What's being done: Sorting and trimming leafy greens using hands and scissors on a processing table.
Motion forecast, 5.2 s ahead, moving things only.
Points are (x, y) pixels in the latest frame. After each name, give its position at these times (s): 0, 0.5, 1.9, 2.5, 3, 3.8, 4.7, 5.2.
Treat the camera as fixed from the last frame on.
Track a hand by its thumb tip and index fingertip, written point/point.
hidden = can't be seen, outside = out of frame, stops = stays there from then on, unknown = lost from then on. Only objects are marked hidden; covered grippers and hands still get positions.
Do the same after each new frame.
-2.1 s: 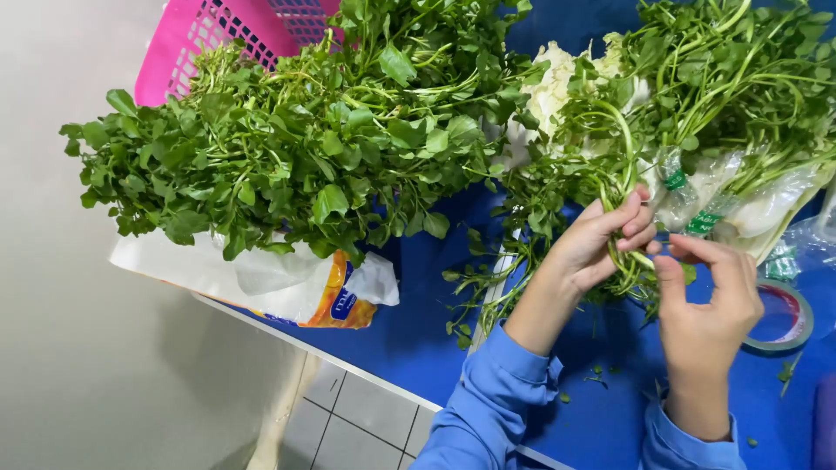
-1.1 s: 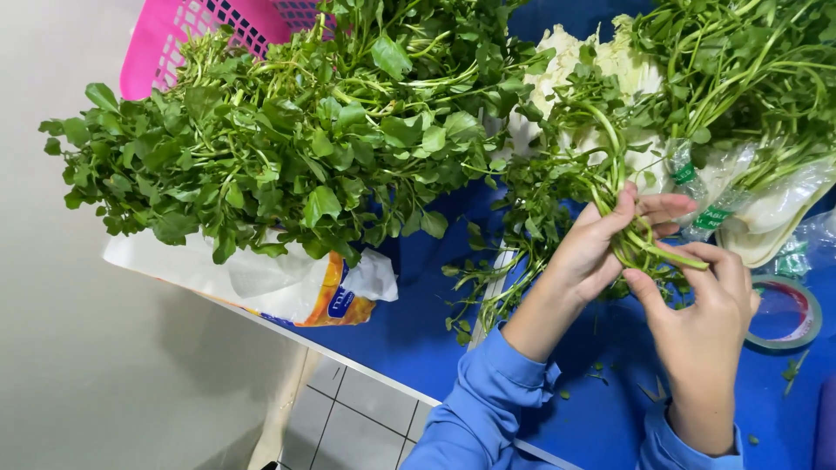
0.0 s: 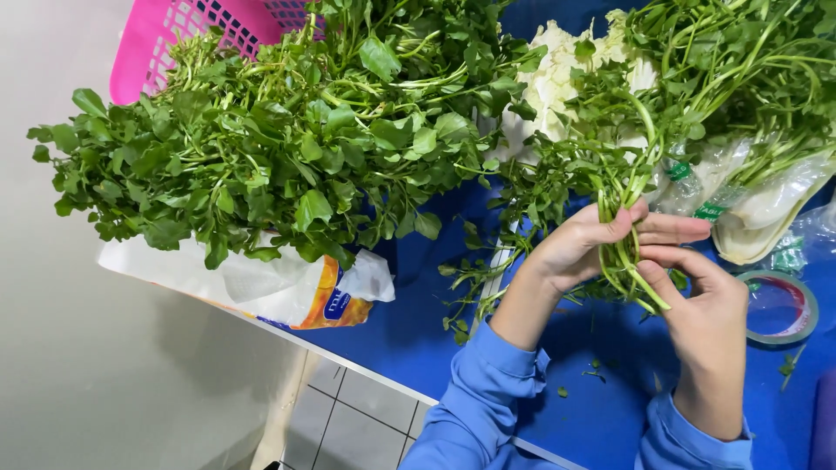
bunch of watercress stems: (619, 185) (621, 188) (577, 172) (627, 185) (625, 183) (616, 184) (600, 179) (597, 178)
left hand: (633, 216)/(634, 232) (633, 220)/(628, 232) (598, 191)/(630, 208) (653, 231)/(694, 241) (639, 226)/(668, 223) (640, 223)/(651, 221) (615, 204)/(617, 213) (610, 199)/(612, 211)
right hand: (641, 261)/(640, 251) (644, 256)/(637, 253) (718, 250)/(722, 232) (647, 251)/(656, 244) (641, 259)/(639, 264) (651, 263)/(648, 258) (630, 304)/(628, 277) (625, 289)/(622, 284)

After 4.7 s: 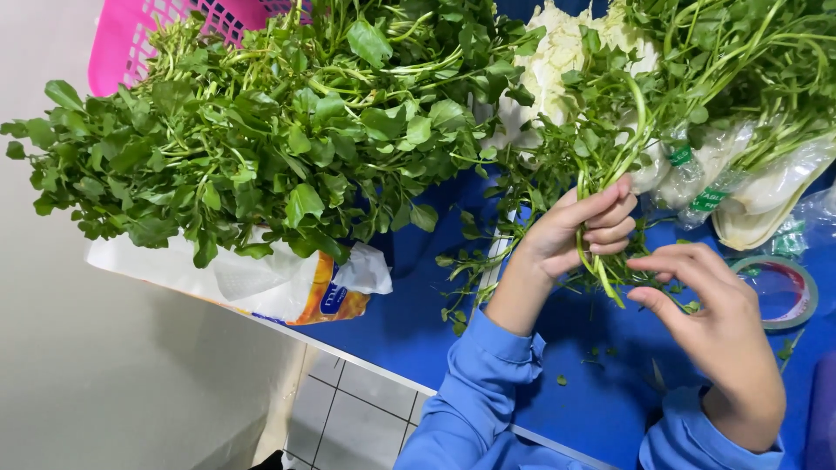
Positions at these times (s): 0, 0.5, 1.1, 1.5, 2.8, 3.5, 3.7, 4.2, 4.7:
bunch of watercress stems: (602, 164) (598, 163) (593, 158) (606, 163) (583, 156) (623, 168) (631, 172) (621, 168) (608, 163)
left hand: (617, 190)/(619, 199) (613, 185)/(614, 198) (600, 183)/(602, 193) (616, 198)/(617, 210) (598, 187)/(601, 199) (626, 216)/(622, 228) (630, 220)/(629, 230) (626, 206)/(622, 219) (611, 200)/(601, 210)
right hand: (632, 293)/(630, 265) (626, 278)/(624, 272) (676, 262)/(668, 262) (649, 268)/(644, 281) (657, 250)/(675, 212) (614, 281)/(610, 288) (624, 279)/(616, 279) (657, 250)/(643, 258) (668, 241)/(666, 241)

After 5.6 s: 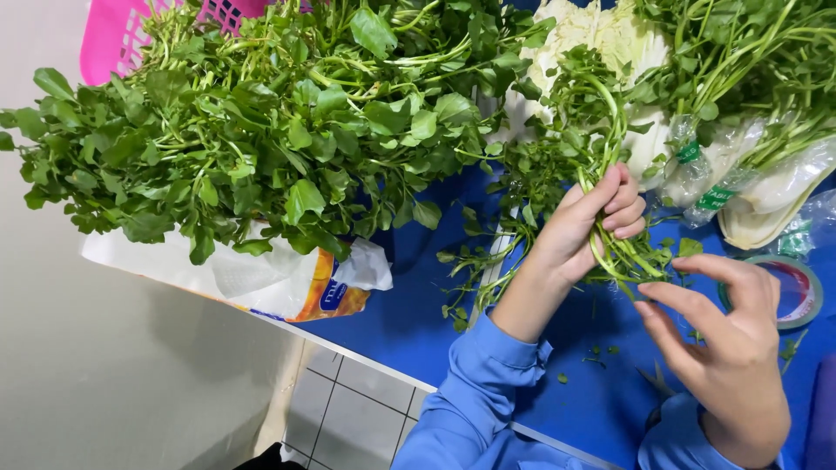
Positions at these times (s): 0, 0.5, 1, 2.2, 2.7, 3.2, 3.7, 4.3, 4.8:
bunch of watercress stems: (594, 163) (592, 162) (590, 160) (616, 162) (607, 162) (585, 158) (583, 155) (589, 156) (597, 156)
left hand: (618, 170)/(626, 183) (624, 172)/(611, 198) (620, 169)/(604, 205) (624, 191)/(629, 207) (635, 181)/(626, 207) (616, 167)/(603, 202) (613, 167)/(602, 200) (586, 159)/(620, 187) (609, 161)/(633, 195)
right hand: (644, 299)/(645, 287) (622, 283)/(618, 270) (611, 314)/(600, 308) (636, 292)/(631, 280) (637, 284)/(630, 277) (646, 267)/(663, 271) (644, 277)/(651, 281) (643, 278)/(645, 270) (687, 258)/(660, 235)

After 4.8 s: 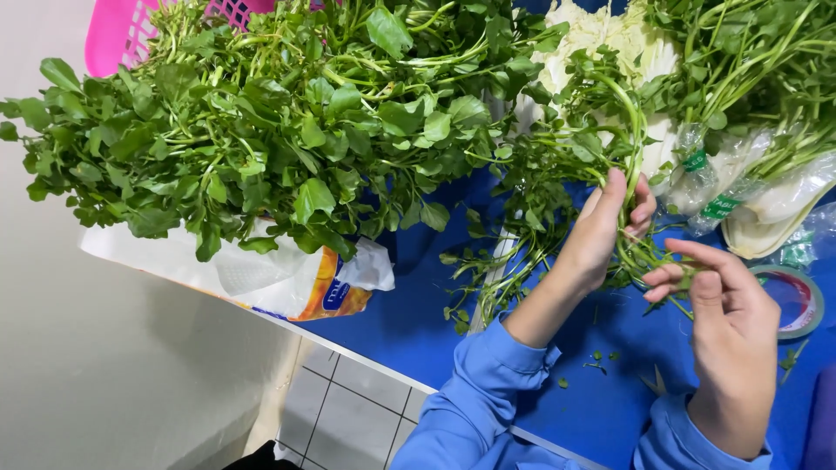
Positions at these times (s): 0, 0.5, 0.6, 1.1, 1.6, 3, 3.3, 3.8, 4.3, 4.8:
bunch of watercress stems: (609, 163) (632, 160) (640, 160) (656, 167) (639, 160) (676, 176) (690, 191) (671, 201) (648, 196) (660, 194)
long watercress sprig: (507, 253) (507, 253) (507, 253) (507, 253) (507, 253) (507, 253) (507, 253) (507, 253) (507, 253) (427, 282)
left hand: (621, 168)/(644, 203) (652, 185)/(679, 215) (660, 190)/(683, 221) (677, 197)/(694, 236) (659, 191)/(673, 228) (728, 275)/(712, 272) (755, 330)/(736, 319) (730, 335)/(719, 336) (707, 329)/(673, 325) (720, 325)/(687, 320)
right hand: (700, 267)/(671, 244) (655, 262)/(666, 251) (661, 260)/(667, 254) (673, 259)/(672, 261) (652, 249)/(655, 249) unknown

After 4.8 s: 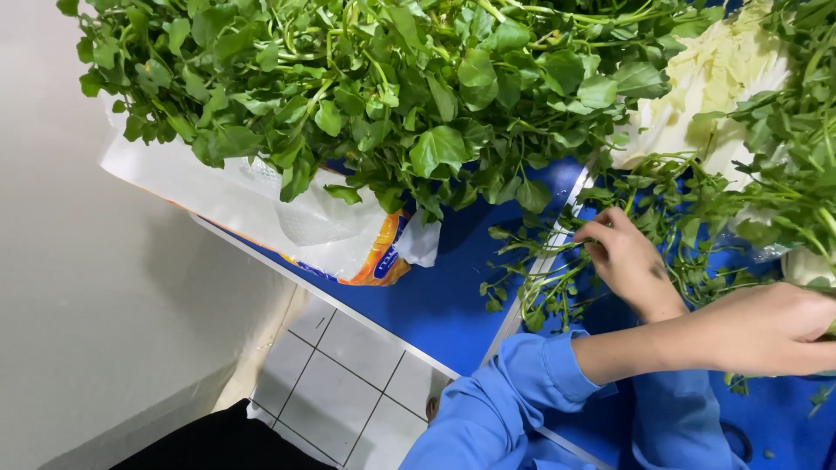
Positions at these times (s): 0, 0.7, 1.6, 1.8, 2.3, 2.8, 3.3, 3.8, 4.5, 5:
bunch of watercress stems: (799, 202) (810, 205) (821, 187) outside outside (753, 206) (772, 189) (802, 200) (744, 172) (730, 167)
long watercress sprig: (564, 253) (657, 196) hidden hidden hidden outside outside outside outside outside
left hand: outside/(798, 337) outside/(790, 332) outside/(833, 300) outside outside (775, 299)/(788, 299) outside/(833, 283) outside/(835, 266) (807, 248)/(803, 241) (789, 243)/(784, 239)
right hand: (592, 245)/(578, 238) (709, 209)/(724, 194) (794, 210)/(807, 201) (780, 226)/(778, 230) (763, 221)/(772, 200) outside outside outside outside (831, 240)/(834, 229)

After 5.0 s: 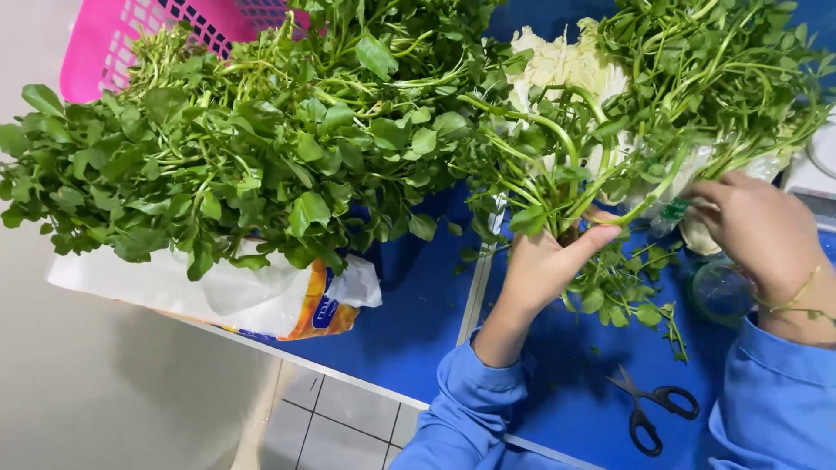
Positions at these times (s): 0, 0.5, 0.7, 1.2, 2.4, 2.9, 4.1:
bunch of watercress stems: (555, 176) (545, 176) (543, 175) (561, 172) (568, 173) (646, 192) (596, 181)
long watercress sprig: (660, 189) (648, 186) (647, 189) (680, 197) (816, 247) (786, 236) (656, 190)
left hand: (612, 229)/(612, 225) (604, 232)/(605, 224) (604, 232)/(607, 224) (623, 226)/(625, 226) (631, 209)/(637, 216) (715, 267)/(712, 256) (652, 231)/(639, 218)
right hand: (690, 211)/(692, 200) (659, 207)/(654, 208) (651, 188)/(652, 185) (691, 194)/(713, 187) outside (780, 243)/(762, 235) (670, 255)/(660, 234)

